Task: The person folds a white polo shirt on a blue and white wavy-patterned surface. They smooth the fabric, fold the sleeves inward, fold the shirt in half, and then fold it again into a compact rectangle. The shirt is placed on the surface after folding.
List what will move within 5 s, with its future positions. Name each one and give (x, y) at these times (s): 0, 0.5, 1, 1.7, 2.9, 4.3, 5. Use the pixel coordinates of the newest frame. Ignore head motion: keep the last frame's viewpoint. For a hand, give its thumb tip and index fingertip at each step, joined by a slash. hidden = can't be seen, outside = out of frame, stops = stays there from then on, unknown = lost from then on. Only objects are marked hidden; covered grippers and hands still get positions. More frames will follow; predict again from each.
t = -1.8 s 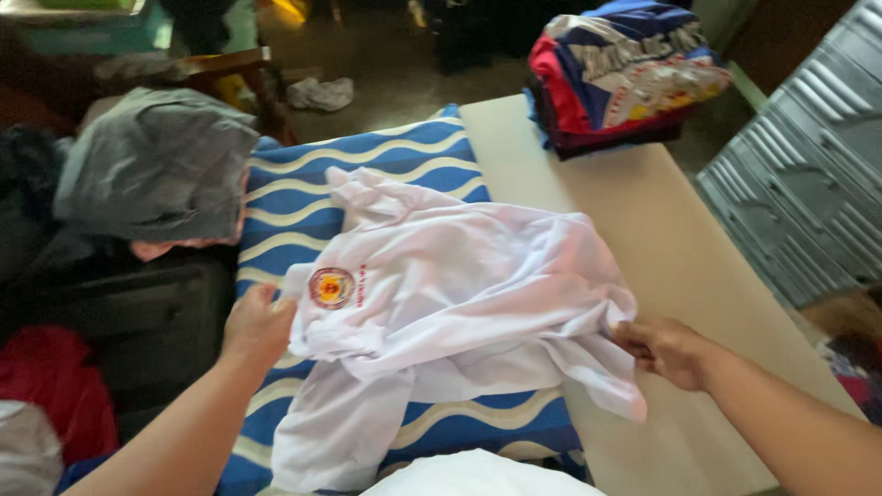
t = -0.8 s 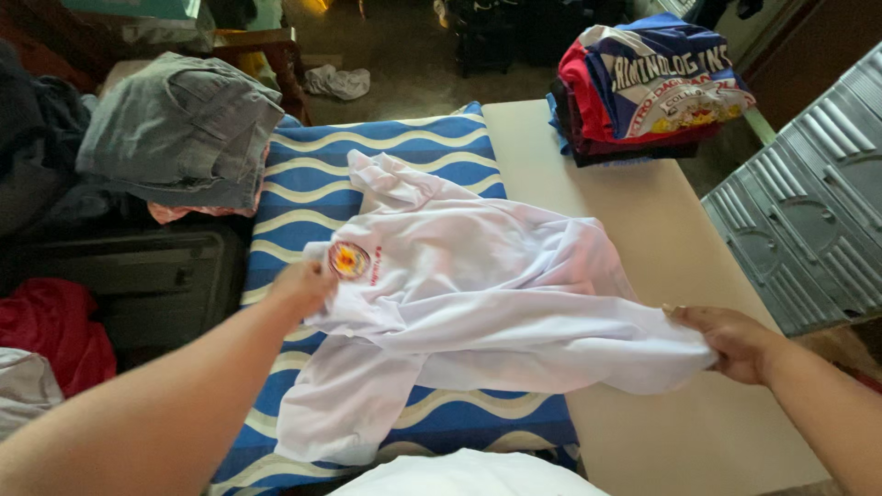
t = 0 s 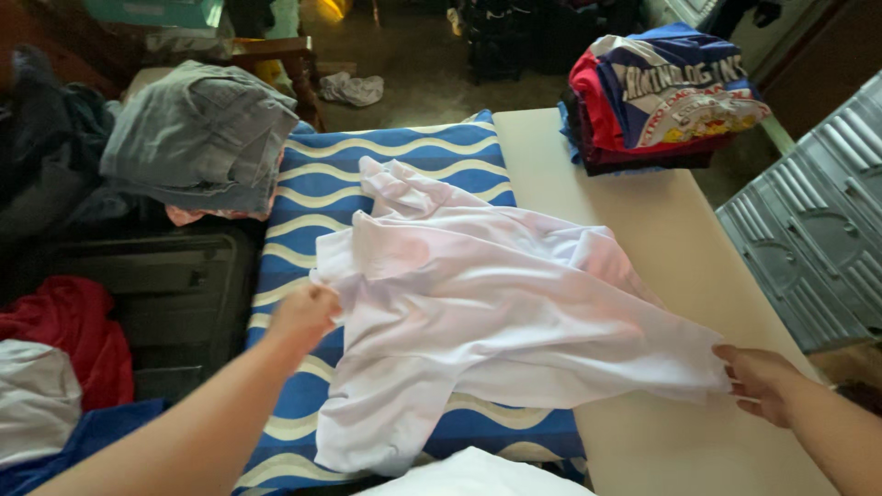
white polo shirt: (489, 296) (494, 300) (491, 312) (488, 309) (500, 309) (522, 312) (501, 314)
left hand: (335, 294)/(336, 305) (331, 293)/(337, 305) (321, 365)/(329, 344) (369, 261)/(352, 251) (392, 230)/(378, 210) (599, 217)/(585, 215) (403, 229)/(386, 196)
right hand: (715, 350)/(713, 366) (720, 317)/(714, 328) (696, 356)/(704, 368) (584, 252)/(581, 246) (593, 248)/(593, 261) (627, 222)/(591, 229) (678, 208)/(668, 212)

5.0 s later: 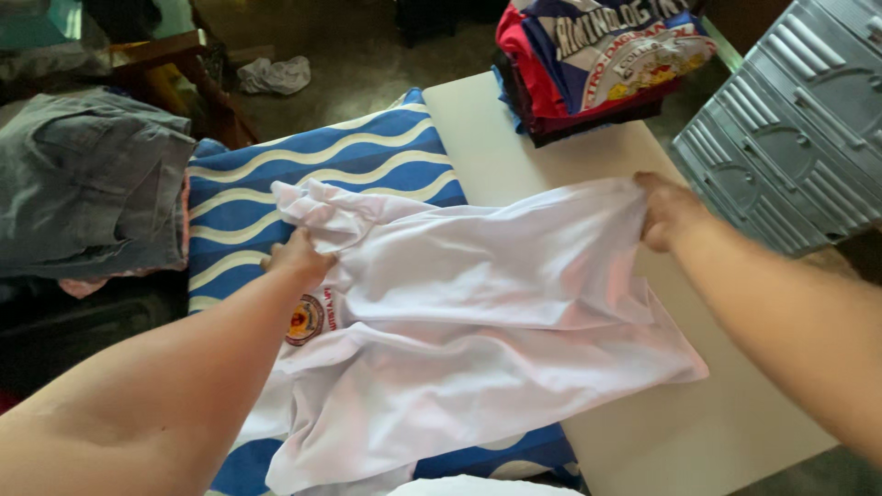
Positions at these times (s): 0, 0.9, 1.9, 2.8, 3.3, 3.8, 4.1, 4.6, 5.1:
white polo shirt: (469, 328) (455, 313) (459, 301) (453, 304) (452, 302) (446, 327) (442, 331) (449, 325) (453, 324)
left hand: (340, 256)/(314, 220) (297, 210)/(289, 223) (286, 104)/(278, 107) (275, 290)/(265, 302) (244, 298)/(214, 289) (278, 463)/(286, 454) (230, 443)/(256, 447) outside outside
right hand: (639, 174)/(629, 179) (610, 154)/(609, 145) (629, 188)/(627, 193) (652, 339)/(671, 342) (690, 357)/(677, 367) (696, 305)/(684, 298) (702, 279)/(695, 274) (689, 354)/(673, 362) (717, 353)/(717, 366)

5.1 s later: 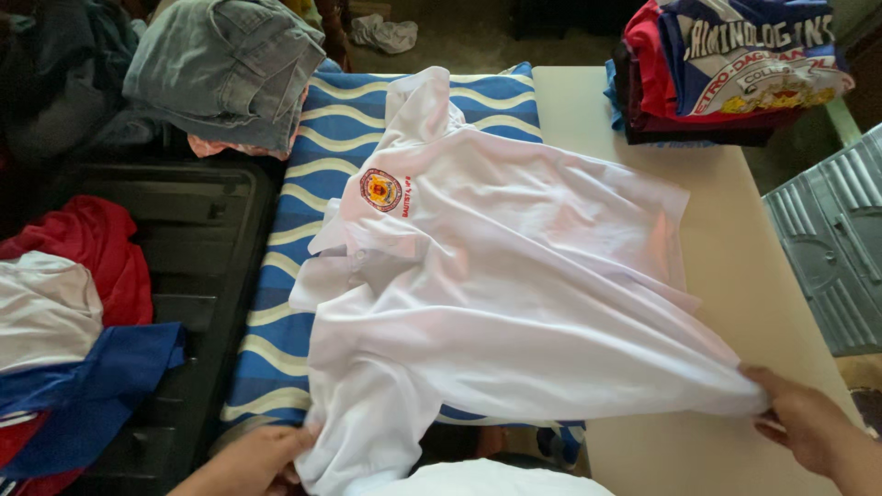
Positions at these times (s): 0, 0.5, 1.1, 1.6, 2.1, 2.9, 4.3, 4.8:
white polo shirt: (510, 269) (508, 277) (519, 284) (517, 280) (502, 273) (498, 270) (496, 267) (499, 260)
left hand: (318, 429)/(314, 461) (341, 318)/(328, 337) (316, 289)/(284, 271) (299, 235)/(284, 229) (390, 121)/(366, 111) (411, 106)/(395, 108) (353, 206)/(349, 183) (349, 294)/(296, 273)
right hand: (752, 369)/(747, 384) (685, 324)/(682, 331) (696, 320)/(695, 320) (662, 231)/(668, 238) (674, 182)/(673, 197) (680, 156)/(676, 148) (700, 265)/(694, 279) (681, 344)/(703, 362)

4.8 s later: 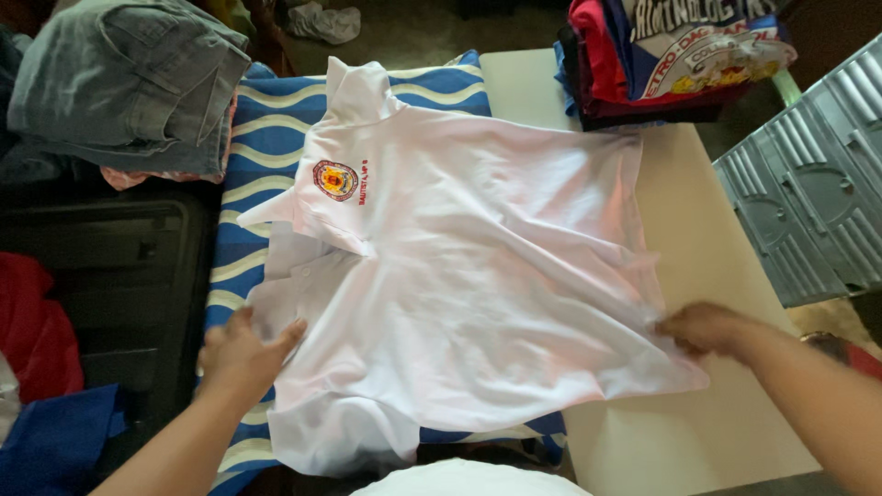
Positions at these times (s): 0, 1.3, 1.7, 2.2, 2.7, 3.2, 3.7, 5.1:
white polo shirt: (462, 269) (478, 269) (468, 263) (481, 245) (485, 250) (483, 254) (486, 255) (493, 251)
left hand: (302, 328)/(243, 311) (286, 345)/(255, 335) (306, 315)/(292, 277) (700, 305)/(664, 268) (653, 253)/(634, 258) (661, 254)/(634, 261) (674, 250)/(647, 257) (645, 291)/(650, 261)
right hand: (653, 331)/(676, 347) (650, 310)/(662, 331) (672, 352)/(673, 355) (678, 335)/(669, 328) (676, 323)/(692, 315) (619, 242)/(628, 258) (659, 227)/(662, 230) (710, 343)/(718, 357)

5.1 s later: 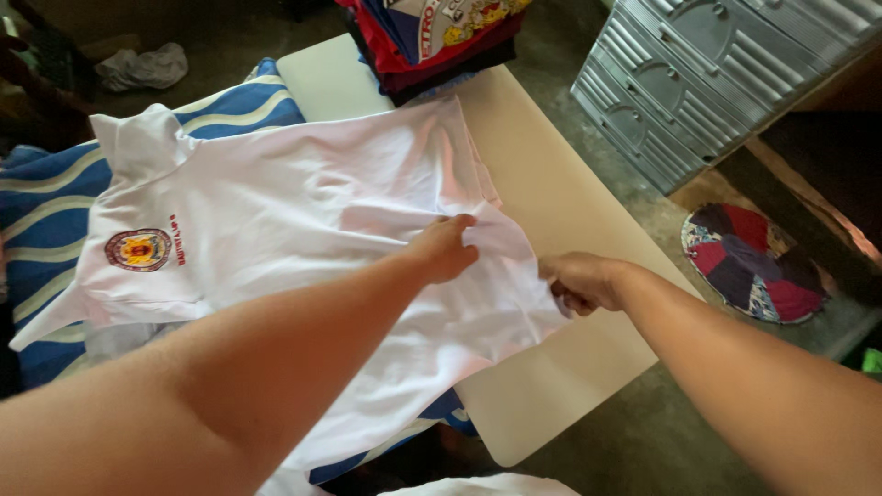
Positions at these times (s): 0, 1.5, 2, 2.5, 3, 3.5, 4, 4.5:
white polo shirt: (310, 269) (330, 284) (310, 278) (327, 288) (312, 300) (321, 300) (293, 319) (360, 284)
left hand: (472, 252)/(471, 220) (490, 193)/(492, 190) (412, 259)/(414, 218) (122, 441)/(79, 446) (99, 490)/(119, 492) outside outside (74, 466)/(29, 454)
right hand: (539, 278)/(547, 289) (567, 340)/(571, 336) (583, 319)/(584, 319) (564, 339)/(572, 354) (590, 315)/(588, 316) (593, 295)/(590, 300) (563, 277)/(572, 264) (489, 270)/(490, 240)

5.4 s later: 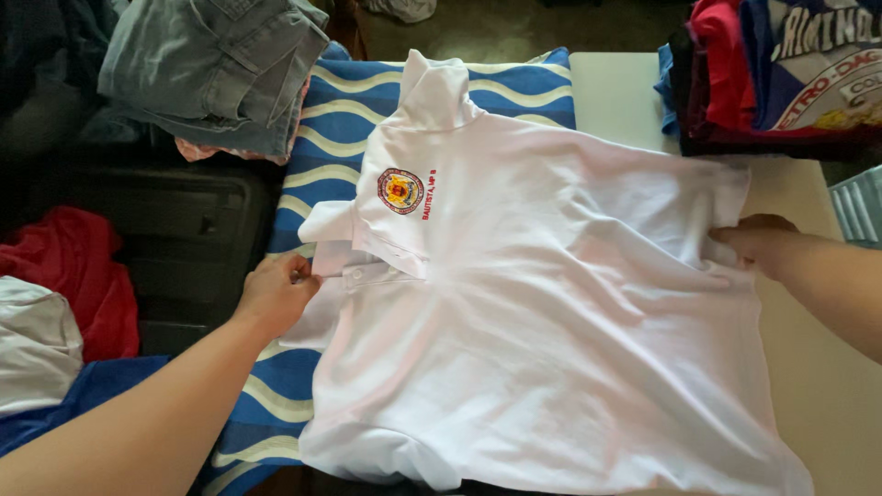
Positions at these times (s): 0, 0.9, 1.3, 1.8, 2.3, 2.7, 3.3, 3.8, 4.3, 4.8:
white polo shirt: (524, 296) (528, 296) (525, 293) (524, 292) (528, 294) (530, 294) (520, 296) (517, 292) (527, 282) (531, 276)
left hand: (319, 279)/(306, 278) (476, 235)/(489, 200) (490, 248)/(499, 202) (489, 250)/(497, 204) (492, 251)/(501, 205) (436, 241)/(432, 197) (337, 241)/(312, 235) (359, 192)/(353, 168) (411, 95)/(407, 78) (390, 40)/(389, 42)
right hand: (714, 237)/(735, 248) (724, 316)/(754, 340) (738, 332)/(756, 330) (715, 223)/(738, 247) (743, 207)/(761, 201) (683, 315)/(707, 271) (521, 304)/(522, 251) (463, 202)/(465, 168) (448, 95)/(451, 76) (455, 78)/(459, 89)

